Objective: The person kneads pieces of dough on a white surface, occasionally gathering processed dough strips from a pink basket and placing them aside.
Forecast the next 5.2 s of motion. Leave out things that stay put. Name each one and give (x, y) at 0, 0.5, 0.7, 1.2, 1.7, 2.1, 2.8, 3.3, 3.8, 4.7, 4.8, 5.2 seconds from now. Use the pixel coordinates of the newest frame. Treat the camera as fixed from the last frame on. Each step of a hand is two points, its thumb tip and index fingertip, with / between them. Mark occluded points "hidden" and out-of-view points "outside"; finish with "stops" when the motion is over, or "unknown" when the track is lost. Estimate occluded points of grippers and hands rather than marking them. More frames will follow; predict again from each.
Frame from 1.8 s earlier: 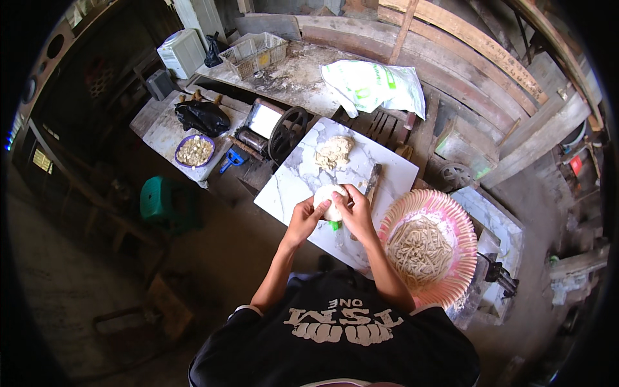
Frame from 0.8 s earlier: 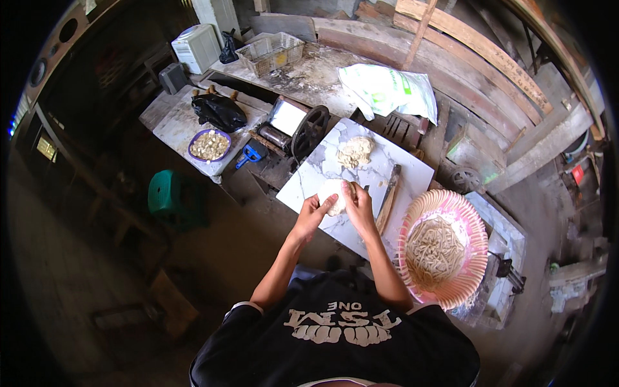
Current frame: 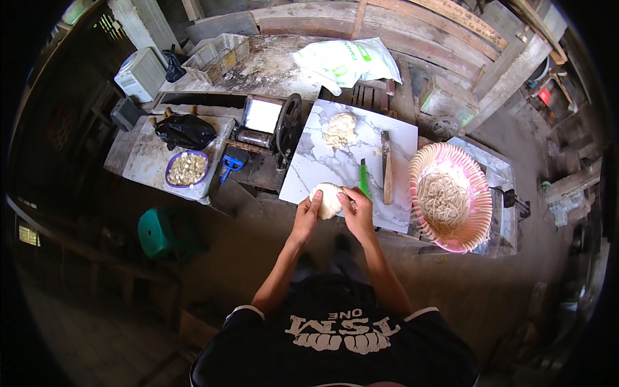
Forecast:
small dough piece: (327, 199) (323, 201) (330, 194) (326, 179) (322, 183) (322, 193) (316, 197) hidden hidden hidden (332, 213) hidden
left hand: (318, 195)/(329, 197) (324, 197)/(328, 195) (322, 186)/(332, 187) (310, 172)/(327, 172) (319, 186)/(316, 176) (323, 201)/(314, 187) (327, 204)/(314, 192) (315, 196)/(316, 204) (291, 211)/(281, 205) (312, 211)/(307, 197) stops
right hand: (339, 198)/(339, 193) (334, 203)/(334, 197) (338, 197)/(338, 188) (334, 190)/(337, 178) (326, 196)/(321, 187) (322, 203)/(316, 200) (323, 193)/(317, 194) (326, 191)/(324, 181) (309, 216)/(307, 201) (323, 206)/(330, 204) (328, 217)/(334, 212) (318, 203)/(319, 182)

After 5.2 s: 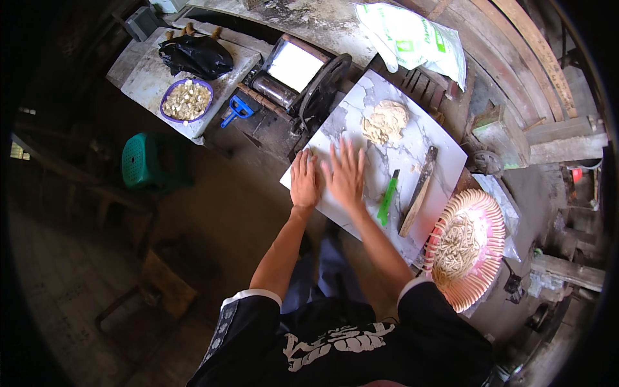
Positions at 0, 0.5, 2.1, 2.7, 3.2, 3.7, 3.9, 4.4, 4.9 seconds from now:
small dough piece: hidden hidden (332, 164) (318, 175) hidden hidden hidden (337, 175) (324, 174)
left hand: (315, 176)/(315, 160) (316, 177)/(315, 161) (326, 172)/(328, 162) (325, 187)/(322, 178) (301, 176)/(300, 167) (298, 176)/(298, 165) (307, 174)/(306, 164) (335, 184)/(329, 170) (322, 182)/(320, 170)
right hand: (325, 170)/(335, 149) (324, 185)/(333, 163) (338, 172)/(339, 169) (322, 158)/(328, 166) (318, 183)/(323, 175) (312, 184)/(322, 157) (319, 167)/(323, 150) (341, 178)/(343, 168) (330, 175)/(322, 165)

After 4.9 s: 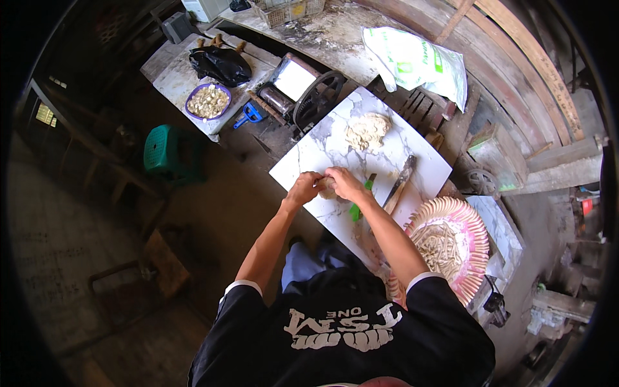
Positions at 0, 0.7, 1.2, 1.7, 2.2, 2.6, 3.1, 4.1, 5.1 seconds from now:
left hand: (324, 193)/(324, 182) (319, 175)/(316, 167) (317, 189)/(309, 174) (330, 181)/(323, 168) (304, 189)/(298, 177) (309, 173)/(305, 159) (312, 185)/(307, 169) (316, 177)/(311, 159) (313, 181)/(310, 166)
right hand: (333, 188)/(326, 177) (339, 209)/(330, 199) (335, 179)/(341, 165) (337, 181)/(337, 170) (323, 199)/(329, 184) (323, 196)/(332, 184) (322, 201)/(327, 188) (331, 184)/(343, 165) (322, 205)/(330, 188)

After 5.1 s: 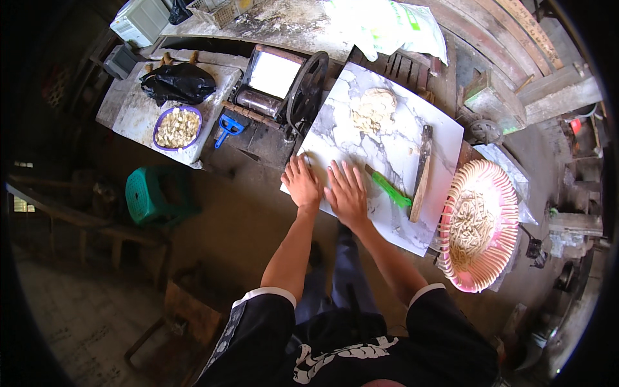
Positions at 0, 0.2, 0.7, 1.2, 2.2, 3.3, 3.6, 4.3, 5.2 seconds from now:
right hand: (327, 194)/(331, 175) (326, 203)/(330, 182) (326, 192)/(330, 170) (327, 175)/(333, 154) (324, 179)/(327, 161) (335, 186)/(329, 177) (333, 183)/(329, 170) (339, 184)/(335, 179) (338, 188)/(331, 174)

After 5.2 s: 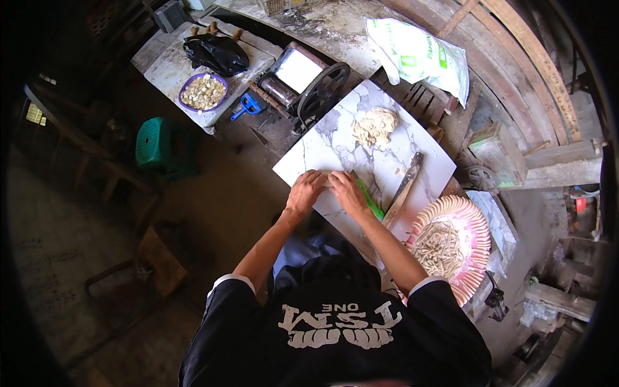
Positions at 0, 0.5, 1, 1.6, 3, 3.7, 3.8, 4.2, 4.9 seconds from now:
left hand: (323, 192)/(324, 178) (324, 191)/(325, 184) (322, 183)/(316, 179) (311, 166)/(312, 163) (331, 186)/(329, 176) (325, 191)/(322, 181) (326, 197)/(322, 188) (318, 190)/(314, 180) (319, 191)/(319, 178)
right hand: (332, 193)/(330, 178) (335, 193)/(331, 182) (333, 183)/(337, 175) (331, 189)/(331, 172) (337, 168)/(334, 162) (329, 180)/(338, 161) (327, 186)/(337, 166) (320, 177)/(330, 157) (334, 181)/(341, 169)

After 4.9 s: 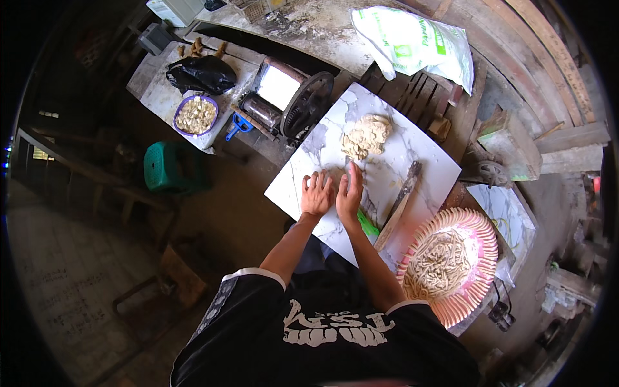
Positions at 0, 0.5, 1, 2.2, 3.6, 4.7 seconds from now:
small dough piece: hidden (338, 176) hidden (336, 186) (357, 180) (382, 172)
wooden rolling stick: (399, 205) (399, 205) (399, 205) (399, 205) (388, 215) (371, 208)
left hand: (331, 190)/(330, 177) (299, 163)/(298, 156) (304, 176)/(305, 169) (340, 174)/(337, 153) (355, 190)/(354, 182) (366, 173)/(376, 155)
right hand: (345, 180)/(351, 167) (352, 165)/(357, 151) (334, 173)/(342, 150) (358, 172)/(366, 156) (381, 205)/(390, 190) (368, 194)/(381, 185)

